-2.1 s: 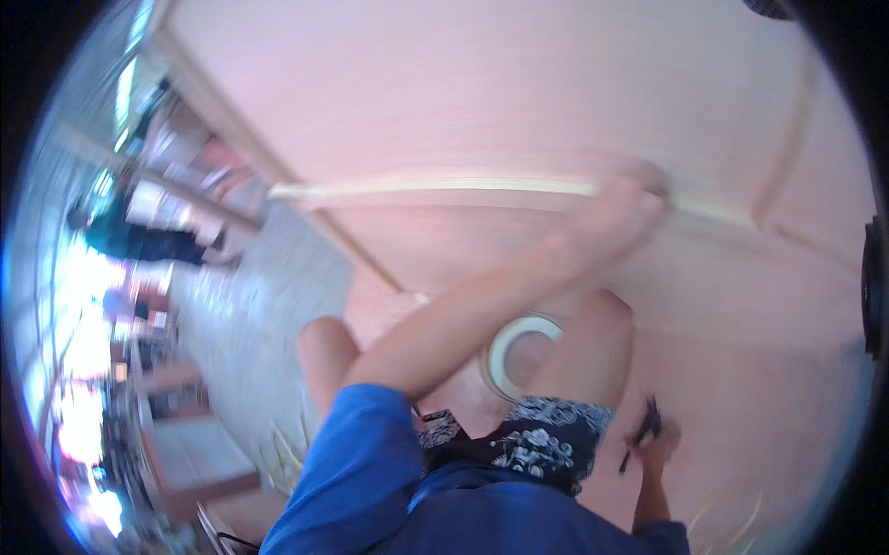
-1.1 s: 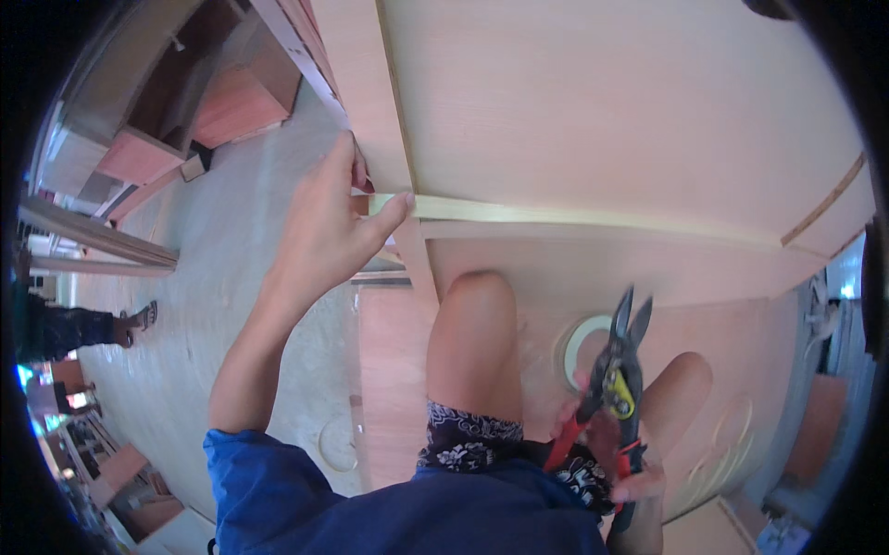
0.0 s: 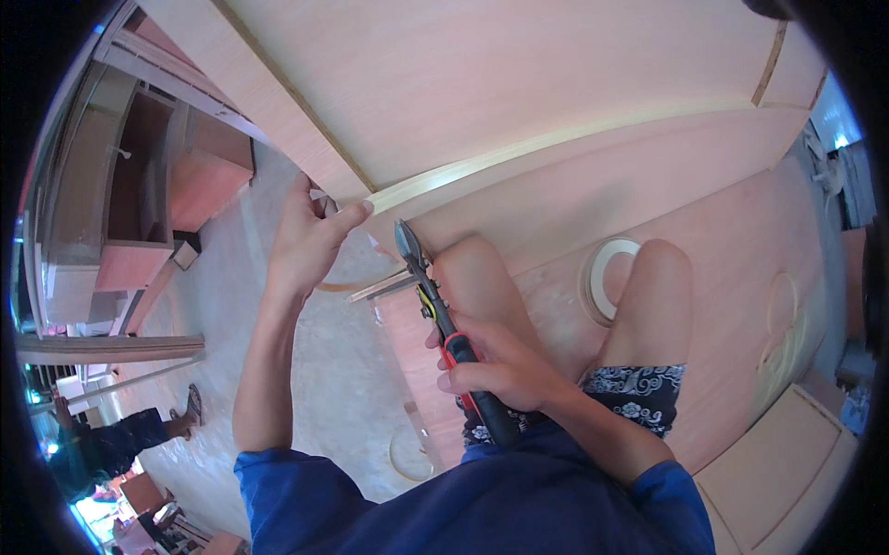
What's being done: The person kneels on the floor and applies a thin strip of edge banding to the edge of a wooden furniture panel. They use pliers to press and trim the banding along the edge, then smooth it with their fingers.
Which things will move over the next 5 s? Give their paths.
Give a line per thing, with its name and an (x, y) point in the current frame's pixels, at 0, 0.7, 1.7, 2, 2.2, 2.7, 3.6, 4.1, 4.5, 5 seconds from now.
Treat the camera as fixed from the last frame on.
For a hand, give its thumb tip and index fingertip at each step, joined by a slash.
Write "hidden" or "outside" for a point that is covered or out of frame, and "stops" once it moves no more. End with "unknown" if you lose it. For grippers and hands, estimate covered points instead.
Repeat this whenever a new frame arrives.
red and black tin snips: (443, 322) (440, 327) (418, 342) (414, 341) (410, 346) (398, 351) (559, 411) (639, 391) (641, 378) (648, 376)
long cream edge banding strip: (558, 136) (595, 131) (593, 133) (593, 134) (598, 131) (605, 127) (606, 139) (606, 139) (626, 134) (635, 130)
curled cream edge banding offcut: (333, 287) (300, 331) (285, 338) (282, 340) (281, 342) (280, 348) (342, 336) (328, 353) (351, 328) (351, 328)
left hand: (368, 206)/(340, 179) (359, 211)/(346, 232) (341, 229)/(344, 231) (335, 232)/(338, 234) (330, 234)/(333, 238) (321, 236)/(326, 240) (340, 361)/(332, 326) (452, 395)/(448, 378) (351, 220)/(352, 232) (328, 207)/(341, 233)
right hand: (447, 383)/(435, 347) (441, 384)/(433, 357) (415, 388)/(410, 380) (408, 391)/(410, 379) (402, 398)/(415, 387) (395, 393)/(409, 391) (561, 465)/(558, 397) (629, 436)/(638, 369) (635, 420)/(639, 361) (652, 416)/(635, 366)

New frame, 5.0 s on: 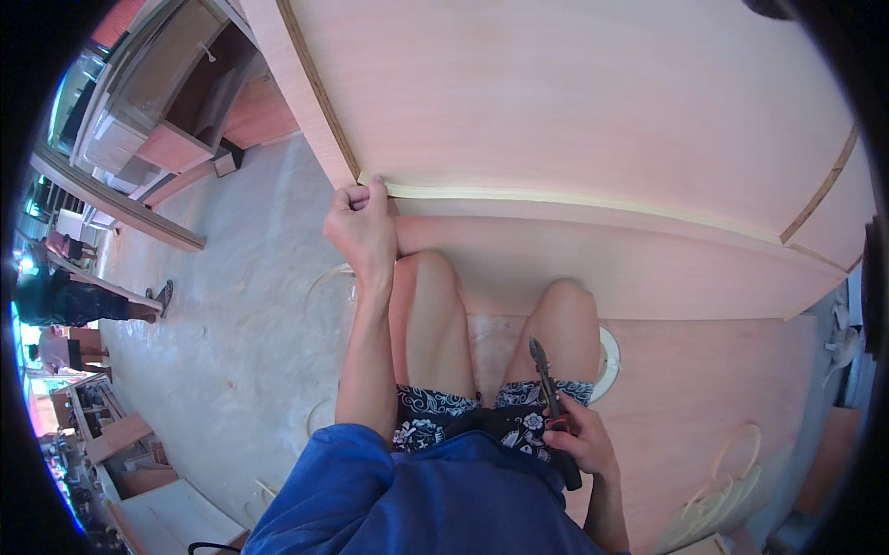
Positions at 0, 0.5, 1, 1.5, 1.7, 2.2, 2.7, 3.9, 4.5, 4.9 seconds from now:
red and black tin snips: (554, 407) (558, 404) (421, 327) (400, 285) (397, 281) (394, 276) (398, 264) (386, 290) (388, 288) (384, 283)
long cream edge banding strip: (576, 198) (591, 199) (570, 195) (541, 189) (537, 190) (535, 190) (551, 190) (576, 185) (577, 187) (593, 190)
left hand: (376, 178)/(375, 198) (360, 189)/(367, 202) (355, 184)/(355, 201) (360, 190)/(368, 197) (365, 194)/(372, 198) (364, 194)/(371, 196) (368, 184)/(371, 194) (356, 186)/(348, 195) (365, 175)/(358, 194) (368, 184)/(361, 195)
right hand: (543, 438)/(548, 397) (553, 434)/(544, 410) (417, 352)/(410, 359) (402, 280)/(378, 311) (398, 278)/(374, 308) (393, 278)/(372, 306) (387, 291)/(370, 301) (377, 304)/(363, 322) (377, 309)/(365, 313) (374, 303)/(360, 307)

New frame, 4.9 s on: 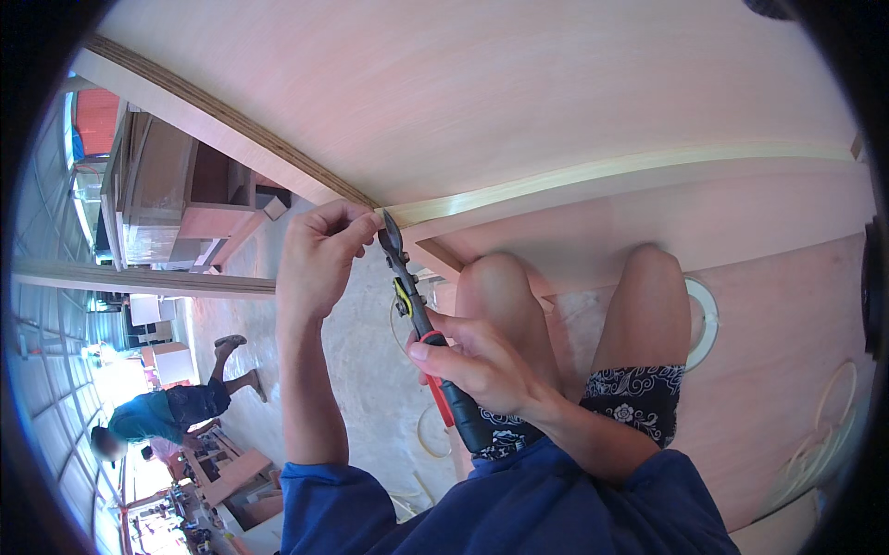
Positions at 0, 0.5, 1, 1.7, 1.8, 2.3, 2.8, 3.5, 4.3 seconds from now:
left hand: (376, 217)/(377, 229) (373, 219)/(368, 233) (373, 226)/(367, 239) (370, 215)/(369, 228) (370, 215)/(371, 229) (371, 219)/(372, 232) (371, 219)/(371, 232) (372, 222)/(372, 234) (351, 240)/(346, 255)
right hand: (411, 349)/(406, 346) (411, 348)/(403, 336) (411, 353)/(406, 345) (410, 330)/(407, 338) (410, 333)/(407, 336) (401, 337)/(396, 330) (402, 340)/(399, 331) (405, 341)/(397, 330) (423, 368)/(432, 353)

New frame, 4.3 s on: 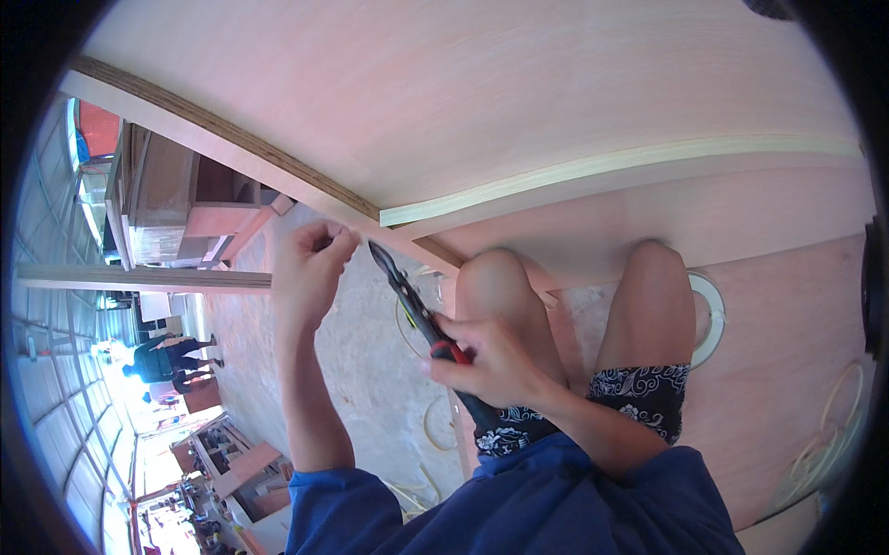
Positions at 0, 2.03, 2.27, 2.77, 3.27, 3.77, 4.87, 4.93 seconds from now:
red and black tin snips: (429, 330) (455, 318) (444, 302) (433, 300) (420, 302) (413, 304) stops
left hand: (351, 238)/(347, 253) (385, 224)/(396, 232) (385, 221)/(395, 226) (368, 229)/(378, 226) (364, 247)/(376, 226) (364, 251)/(378, 227) (363, 261)/(380, 232) (364, 261)/(379, 232)
right hand: (422, 366)/(433, 351) (452, 341)/(446, 346) (442, 326)/(435, 334) (428, 321)/(419, 329) (409, 322)/(401, 331) (397, 326)/(398, 332) (398, 331)/(403, 338) (398, 331)/(403, 338)

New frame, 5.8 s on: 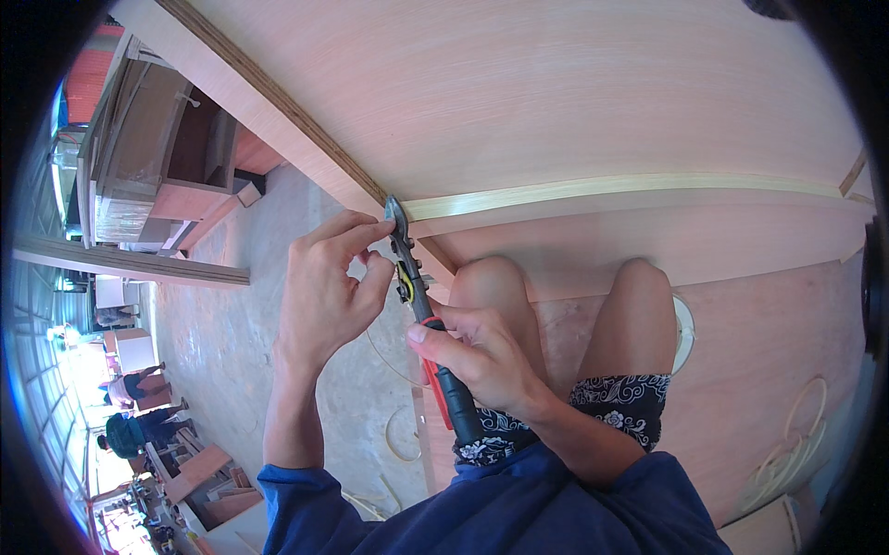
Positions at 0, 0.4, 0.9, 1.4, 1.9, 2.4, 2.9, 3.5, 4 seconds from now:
red and black tin snips: (421, 308) (421, 321) (508, 411) (688, 373) (689, 425) hidden hidden (681, 421) (685, 420)
left hand: (368, 257)/(387, 225) (347, 255)/(358, 232) (395, 268)/(379, 282) (405, 208)/(417, 220) (407, 210)/(420, 227) (402, 205)/(412, 224) (411, 220)/(418, 220) (409, 217)/(418, 220) (408, 207)/(414, 212)
right hand: (411, 329)/(410, 352) (417, 355)/(414, 360) (505, 448)/(518, 430) (678, 400)/(676, 376) (685, 419)/(680, 423) (667, 423)/(660, 431) (672, 416)/(661, 423) (680, 412)/(667, 419) (693, 409)/(680, 416)

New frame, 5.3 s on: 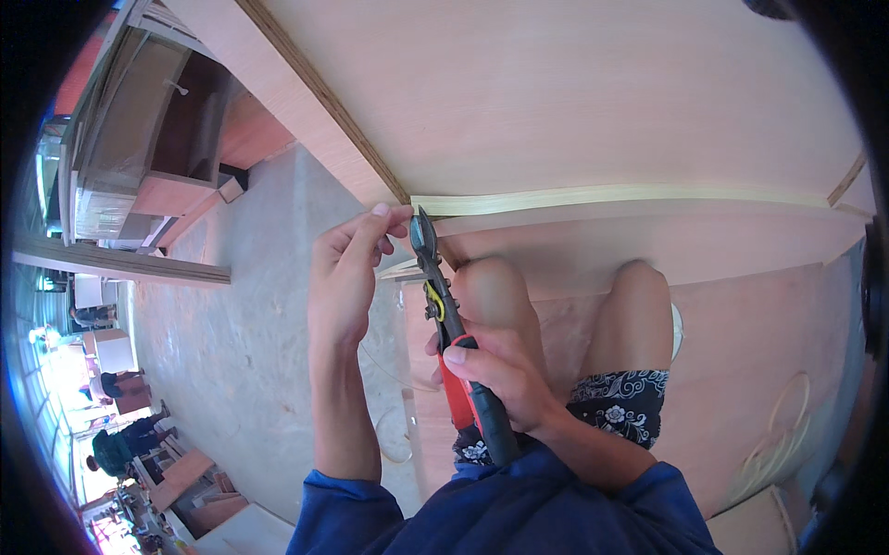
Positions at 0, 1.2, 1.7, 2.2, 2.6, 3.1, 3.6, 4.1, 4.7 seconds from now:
red and black tin snips: (450, 323) (439, 313) (437, 314) (436, 315) (438, 316) (436, 316) (437, 317) (444, 336) (572, 387)
left hand: (382, 207)/(410, 213) (382, 208)/(415, 216) (373, 206)/(408, 213) (378, 208)/(408, 214) (384, 213)/(411, 214) (385, 216)/(412, 216) (384, 217)/(410, 216) (331, 230)/(359, 228) (441, 231)/(394, 230)
right hand: (447, 350)/(432, 352) (428, 342)/(413, 347) (422, 340)/(411, 339) (425, 342)/(417, 349) (427, 341)/(422, 355) (424, 341)/(416, 351) (425, 343)/(417, 351) (435, 383)/(439, 364) (563, 436)/(590, 362)

